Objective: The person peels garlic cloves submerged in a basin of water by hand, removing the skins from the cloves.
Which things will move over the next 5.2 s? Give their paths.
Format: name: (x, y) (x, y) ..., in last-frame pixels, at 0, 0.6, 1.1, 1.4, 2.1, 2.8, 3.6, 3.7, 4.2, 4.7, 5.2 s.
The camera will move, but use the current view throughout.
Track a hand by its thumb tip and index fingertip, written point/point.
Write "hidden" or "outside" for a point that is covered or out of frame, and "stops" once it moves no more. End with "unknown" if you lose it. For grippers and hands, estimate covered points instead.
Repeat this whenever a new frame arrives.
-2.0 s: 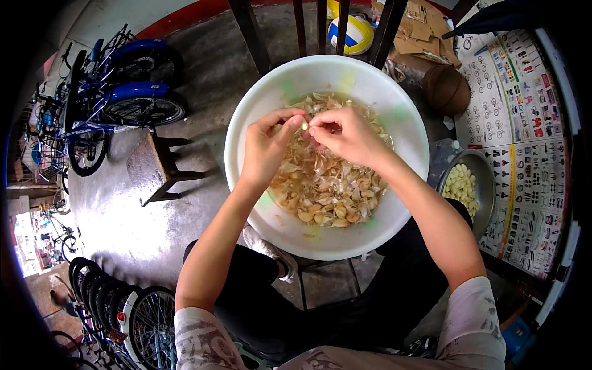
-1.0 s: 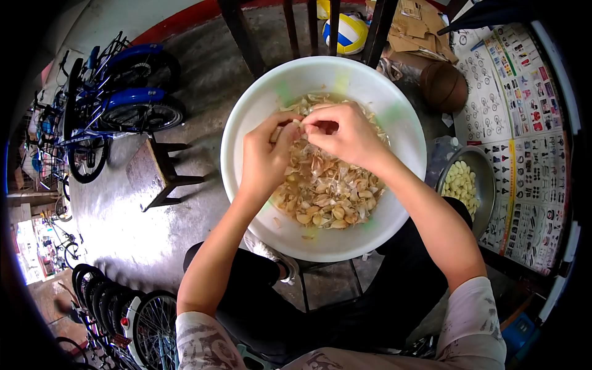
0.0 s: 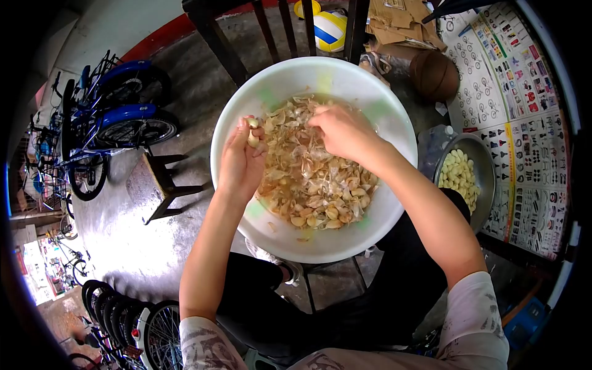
small garlic clove: (253, 122) (265, 153) hidden hidden hidden hidden hidden hidden hidden hidden hidden
clump of wet garlic skins: hidden hidden hidden hidden (294, 126) (290, 130) (304, 126) (303, 125) (295, 102) hidden hidden
left hand: (241, 120)/(252, 117) (260, 127)/(272, 128) (255, 116)/(260, 123) (259, 131)/(262, 133) (274, 135)/(272, 125) (278, 136)/(283, 120) (267, 113)/(267, 109) (270, 113)/(269, 109) (277, 142)/(274, 128) (273, 144)/(276, 139) (282, 146)/(282, 138)
right hand: (318, 134)/(316, 129) (282, 127)/(278, 124) (323, 146)/(320, 141) (333, 135)/(315, 121) (301, 133)/(298, 101) (283, 117)/(279, 114) (302, 107)/(297, 102) (304, 107)/(297, 102) (291, 96)/(302, 100) (313, 134)/(308, 103) (317, 125)/(313, 124)

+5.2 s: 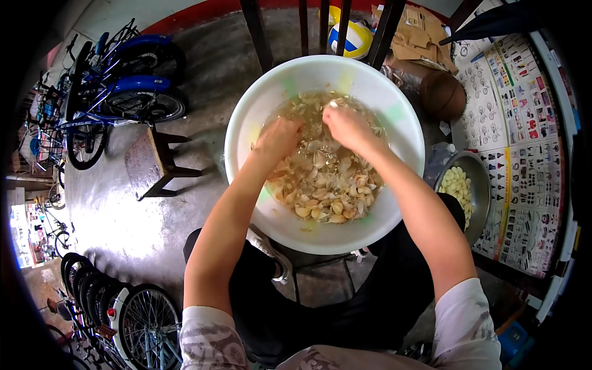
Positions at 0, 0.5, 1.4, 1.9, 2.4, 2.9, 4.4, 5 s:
plump garlic clove: hidden (295, 106) (306, 111) (306, 110) (308, 106) (316, 115) (299, 97) (309, 114)
handful of peeled garlic cloves: hidden (282, 112) (292, 113) hidden hidden hidden (279, 107) (291, 119)
left hand: (295, 136)/(296, 130) (302, 114)/(301, 110) (310, 119)/(310, 108) (302, 119)/(308, 101) (300, 113)/(302, 103) (300, 127)/(305, 117) (302, 101)/(304, 105) (319, 128)/(314, 119)
right hand: (332, 122)/(329, 121) (346, 130)/(334, 112) (332, 131)/(317, 105) (314, 111)/(311, 99) (314, 111)/(315, 106) (320, 121)/(322, 119) (325, 102)/(322, 92) (319, 116)/(319, 110)

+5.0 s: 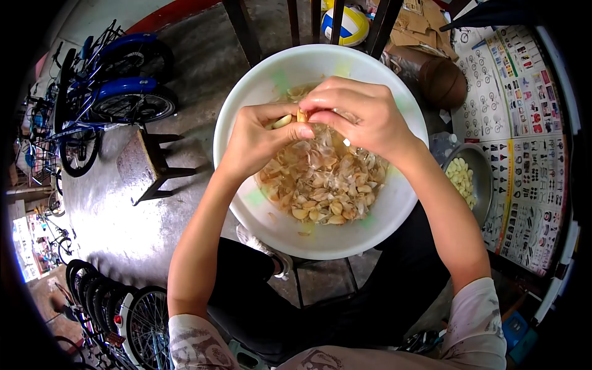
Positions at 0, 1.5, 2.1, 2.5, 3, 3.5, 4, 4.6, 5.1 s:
plump garlic clove: (302, 116) (301, 123) (309, 112) (279, 97) (305, 116) (303, 122) (307, 136) (306, 143) (302, 127)
handful of peeled garlic cloves: (282, 121) (274, 123) (279, 126) (278, 124) (276, 122) (284, 127) (287, 140) (288, 145) (282, 132)
left hand: (313, 131)/(308, 120) (321, 134)/(296, 130) (310, 123)/(309, 114) (270, 97)/(289, 103) (313, 131)/(296, 111) (312, 140)/(305, 120) (313, 153)/(310, 137) (308, 162)/(306, 149) (308, 144)/(304, 129)
right hand: (313, 119)/(313, 113) (318, 122)/(319, 114) (325, 114)/(328, 109) (313, 127)/(315, 119) (315, 115)/(309, 105) (319, 123)/(310, 110) (321, 134)/(317, 123) (317, 135)/(319, 129) (313, 123)/(309, 118)

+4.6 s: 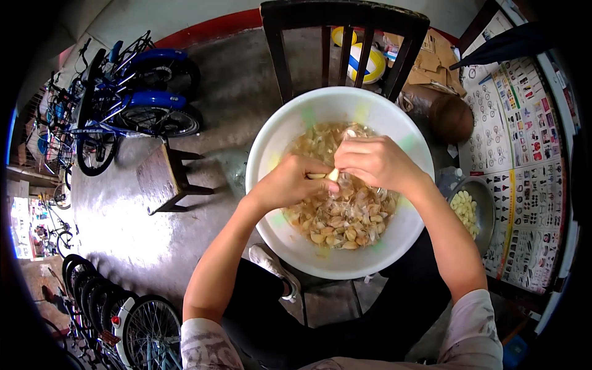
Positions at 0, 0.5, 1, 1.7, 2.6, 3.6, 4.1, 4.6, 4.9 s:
plump garlic clove: (333, 175) (330, 161) (321, 146) (294, 155) hidden hidden hidden hidden hidden
slender garlic clove: hidden hidden hidden hidden hidden (320, 164) (319, 151) (323, 154) (330, 154)
handful of peeled garlic cloves: (316, 176) (312, 164) (305, 163) (293, 161) hidden (313, 174) hidden hidden hidden
left hand: (333, 191)/(331, 180) (334, 176)/(330, 163) (324, 152)/(324, 151) (296, 132)/(308, 147) (314, 148)/(329, 146) (311, 145)/(328, 154) (310, 148)/(327, 149) (320, 153)/(333, 151) (322, 149)/(337, 147)
right hand: (343, 169)/(346, 164) (340, 159)/(337, 154) (343, 159)/(341, 155) (343, 168)/(340, 154) (364, 143)/(360, 137) (329, 167)/(324, 160) (326, 156)/(327, 144) (331, 158)/(330, 153) (340, 147)/(336, 145)

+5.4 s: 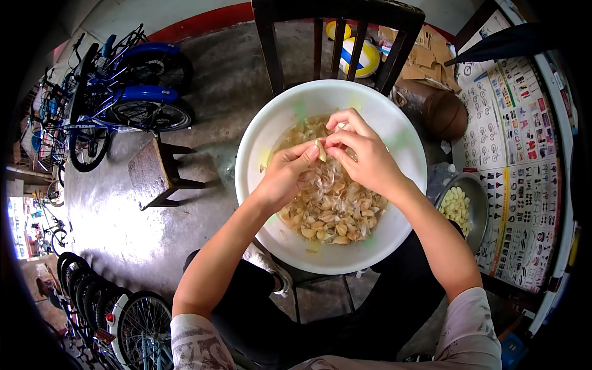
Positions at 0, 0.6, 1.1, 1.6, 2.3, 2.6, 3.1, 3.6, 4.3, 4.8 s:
slender garlic clove: (321, 150) (323, 154) (321, 154) (318, 158) (317, 159) (308, 160) (314, 159) (318, 151) (303, 145) hidden
handful of peeled garlic cloves: hidden hidden hidden hidden hidden (299, 169) (302, 169) (300, 164) (297, 157) (288, 154)
left hand: (313, 146)/(329, 144) (317, 150)/(328, 149) (315, 145)/(327, 148) (318, 144)/(325, 152) (316, 145)/(325, 154) (307, 144)/(319, 154) (312, 151)/(324, 150) (316, 150)/(326, 141) (299, 137)/(311, 136) (287, 133)/(294, 132)
right hand: (329, 151)/(332, 147) (329, 159)/(334, 154) (334, 151)/(341, 148) (335, 145)/(339, 140) (327, 153)/(330, 149) (332, 148)/(336, 145) (334, 144)/(335, 142) (328, 156)/(330, 147) (335, 172)/(335, 172) (322, 172)/(325, 160)

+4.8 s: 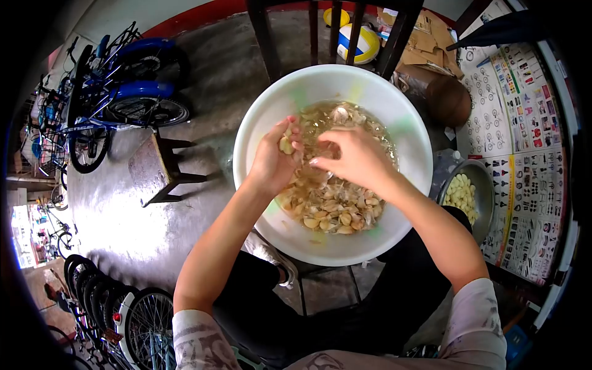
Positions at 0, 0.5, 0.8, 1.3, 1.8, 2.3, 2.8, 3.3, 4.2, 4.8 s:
handful of peeled garlic cloves: (287, 142) (280, 140) (278, 138) (319, 143) (384, 110) hidden hidden hidden hidden hidden
left hand: (285, 120)/(293, 119) (274, 121)/(282, 119) (269, 123)/(279, 119) (297, 125)/(307, 109) (287, 120)/(289, 115) (312, 140)/(316, 115) (330, 134)/(345, 119) (308, 134)/(320, 117) (323, 143)/(326, 124) (326, 135)/(318, 127)
right hand: (323, 160)/(326, 147) (329, 133)/(325, 133) (341, 129)/(340, 118) (326, 120)/(307, 131) (374, 89)/(371, 102) (469, 201)/(469, 200) (466, 167)/(461, 154) (371, 135)/(364, 126) (347, 150)/(341, 141) (364, 168)/(353, 168)

